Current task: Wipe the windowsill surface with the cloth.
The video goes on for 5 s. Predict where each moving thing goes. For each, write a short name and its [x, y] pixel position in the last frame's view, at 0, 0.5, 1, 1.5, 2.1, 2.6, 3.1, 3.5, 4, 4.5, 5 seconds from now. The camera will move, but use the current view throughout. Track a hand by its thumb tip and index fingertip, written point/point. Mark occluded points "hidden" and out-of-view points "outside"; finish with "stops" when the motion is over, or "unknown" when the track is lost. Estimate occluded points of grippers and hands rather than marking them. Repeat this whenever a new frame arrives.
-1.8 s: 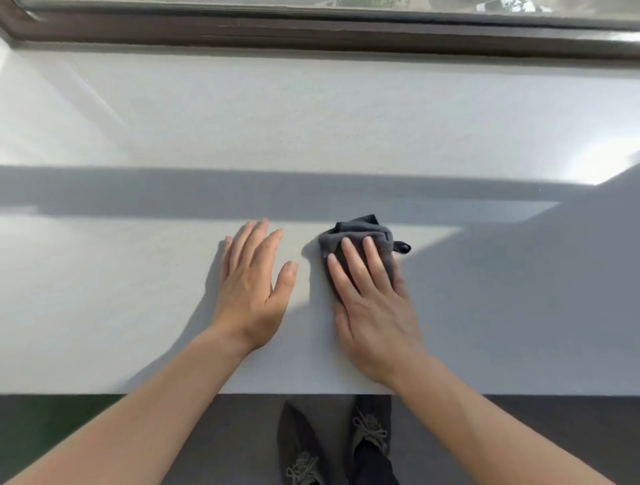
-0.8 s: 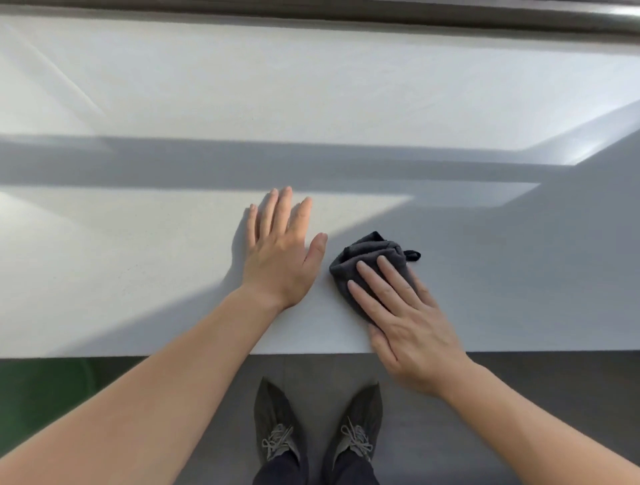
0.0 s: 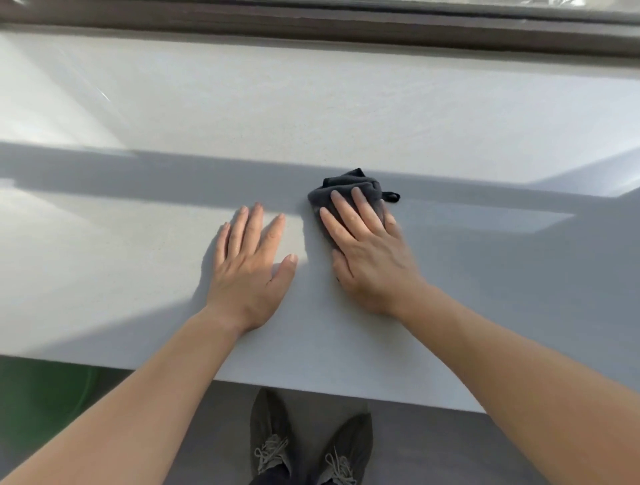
dark gray cloth: [347, 203] [361, 151] [387, 92] [398, 51] [462, 78] [448, 107] [436, 168] [446, 210] [428, 298] [465, 323] [540, 260]
left hand: [288, 253]/[278, 213] [305, 172]/[298, 136] [327, 150]/[318, 118] [335, 151]/[322, 117] [338, 158]/[324, 130] [377, 194]/[357, 161] [376, 192]/[356, 158] [370, 194]/[357, 161] [373, 286]/[360, 248] [394, 283]/[374, 245] [459, 261]/[442, 219]
right hand: [337, 253]/[326, 216] [360, 188]/[348, 155] [385, 125]/[374, 96] [387, 83]/[382, 53] [431, 107]/[439, 73] [425, 145]/[424, 107] [427, 213]/[417, 175] [431, 255]/[426, 209] [423, 357]/[407, 307] [468, 381]/[450, 328] [537, 308]/[517, 261]

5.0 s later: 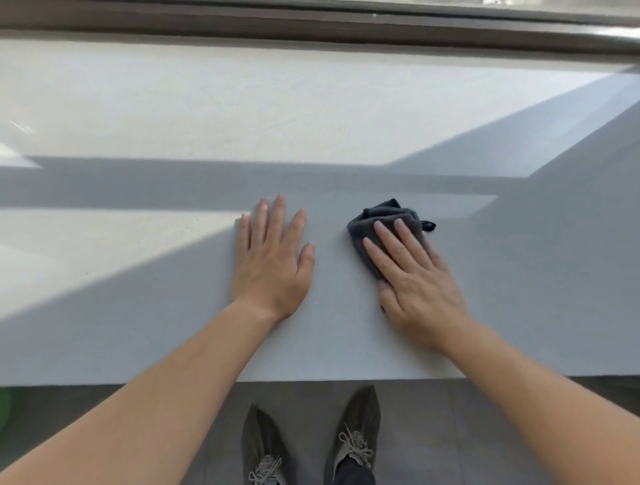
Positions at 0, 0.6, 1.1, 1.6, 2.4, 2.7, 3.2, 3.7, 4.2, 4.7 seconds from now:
dark gray cloth: [386, 236] [407, 128] [365, 91] [331, 59] [436, 68] [464, 77] [478, 120] [458, 199] [443, 294] [485, 297]
left hand: [307, 243]/[298, 206] [311, 238]/[297, 213] [320, 160]/[301, 125] [320, 160]/[301, 128] [321, 157]/[301, 123] [349, 153]/[331, 122] [385, 205]/[361, 168] [376, 214]/[357, 175] [407, 289]/[391, 247] [408, 285]/[387, 249]
right hand: [385, 280]/[371, 239] [380, 157]/[382, 122] [349, 121]/[345, 85] [322, 92]/[314, 61] [412, 96]/[416, 65] [446, 106]/[442, 78] [458, 150]/[454, 117] [442, 243]/[435, 199] [442, 347]/[426, 299] [491, 348]/[471, 302]

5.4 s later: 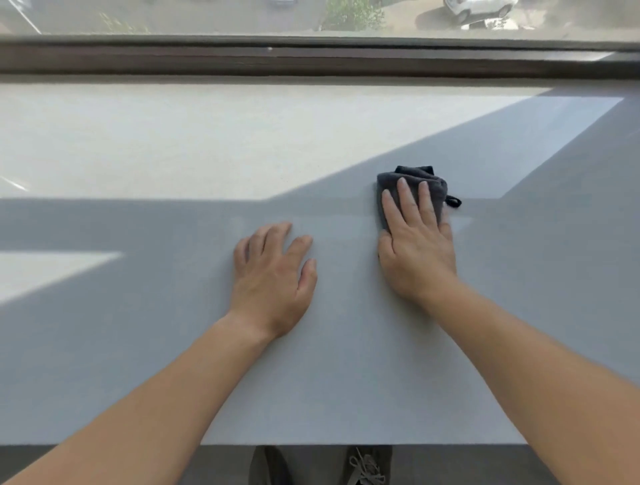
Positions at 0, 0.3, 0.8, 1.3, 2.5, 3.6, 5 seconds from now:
dark gray cloth: [412, 198] [420, 149] [414, 97] [431, 88] [492, 155] [482, 357] [550, 139]
left hand: [309, 262]/[305, 241] [324, 189]/[313, 155] [333, 177]/[320, 144] [335, 176]/[321, 146] [389, 234]/[368, 195] [415, 318]/[399, 269] [458, 227]/[429, 209]
right hand: [387, 229]/[388, 190] [408, 180]/[402, 146] [388, 123]/[389, 93] [410, 117]/[407, 87] [474, 186]/[471, 150] [497, 417]/[470, 364] [532, 168]/[526, 135]

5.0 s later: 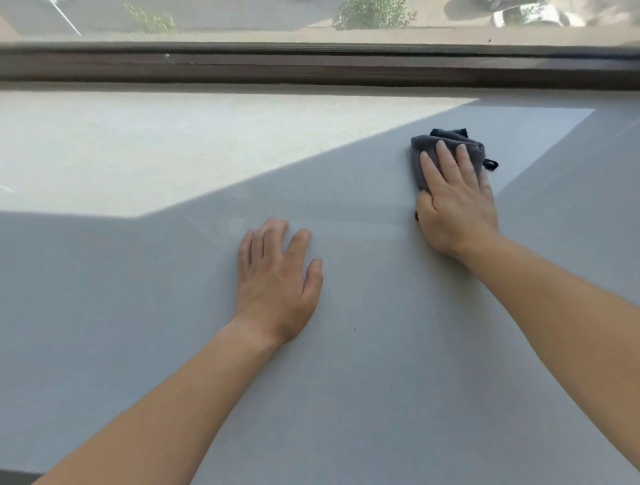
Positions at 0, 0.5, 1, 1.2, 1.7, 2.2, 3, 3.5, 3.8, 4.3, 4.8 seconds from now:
dark gray cloth: [448, 160] [415, 110] [357, 113] [420, 100] [491, 103] [494, 127] [512, 185] [503, 268] [531, 310] [558, 393] [600, 392]
left hand: [315, 258]/[302, 234] [336, 201]/[315, 162] [338, 200]/[315, 165] [338, 200]/[316, 166] [353, 202]/[339, 171] [396, 241]/[374, 201] [402, 241]/[375, 202] [423, 337]/[390, 285] [420, 370]/[388, 302] [424, 374]/[390, 303] [472, 329]/[450, 283]
right hand: [426, 192]/[428, 153] [387, 140]/[392, 106] [346, 146]/[341, 115] [411, 131]/[405, 101] [470, 132]/[474, 98] [464, 161]/[465, 124] [495, 224]/[490, 181] [482, 322]/[474, 266] [523, 369]/[506, 303] [537, 465]/[525, 385] [579, 464]/[566, 388]

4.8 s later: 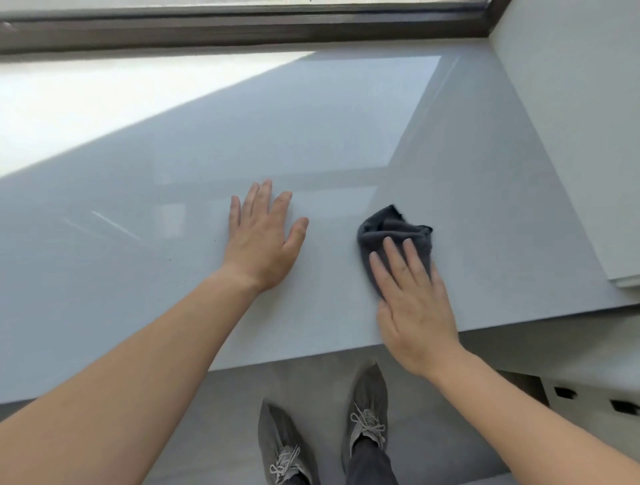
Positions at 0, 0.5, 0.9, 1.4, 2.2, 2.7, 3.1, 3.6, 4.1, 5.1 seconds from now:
dark gray cloth: [394, 247] [364, 172] [352, 122] [350, 75] [387, 59] [411, 82] [417, 111] [444, 145] [483, 192] [468, 158]
left hand: [299, 218]/[286, 190] [308, 152]/[294, 131] [308, 137]/[293, 113] [313, 138]/[295, 113] [337, 130]/[316, 107] [367, 140]/[348, 113] [370, 143]/[352, 130] [394, 184]/[368, 161] [401, 194]/[388, 179] [420, 126]/[406, 108]
right hand: [384, 300]/[377, 253] [360, 212]/[350, 182] [352, 157]/[339, 133] [349, 98]/[338, 75] [382, 88]/[374, 67] [414, 107]/[405, 89] [426, 138]/[409, 117] [450, 180]/[434, 154] [482, 231]/[470, 199] [466, 189]/[455, 162]

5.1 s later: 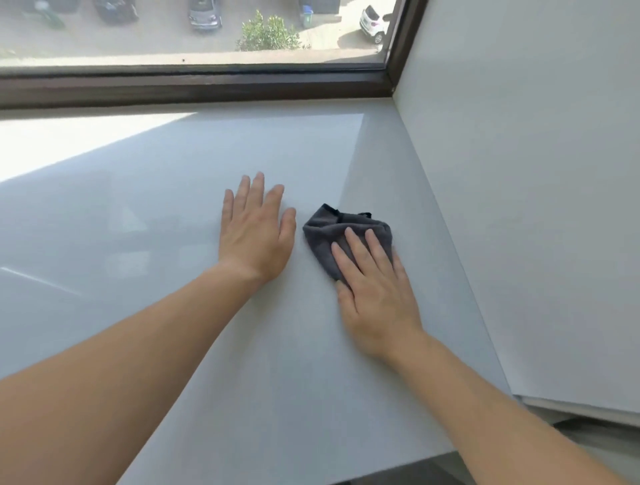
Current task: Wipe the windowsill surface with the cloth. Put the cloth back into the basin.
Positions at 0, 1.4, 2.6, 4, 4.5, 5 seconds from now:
dark gray cloth: [347, 241] [370, 169] [432, 294] [277, 459] [284, 475] outside
left hand: [286, 207]/[278, 183] [295, 200]/[278, 173] [300, 295]/[293, 262] [242, 437]/[239, 376] [272, 415]/[261, 406] outside
right hand: [343, 280]/[336, 244] [360, 196]/[366, 165] [420, 336]/[422, 293] outside/[328, 433] [293, 405]/[274, 402] outside

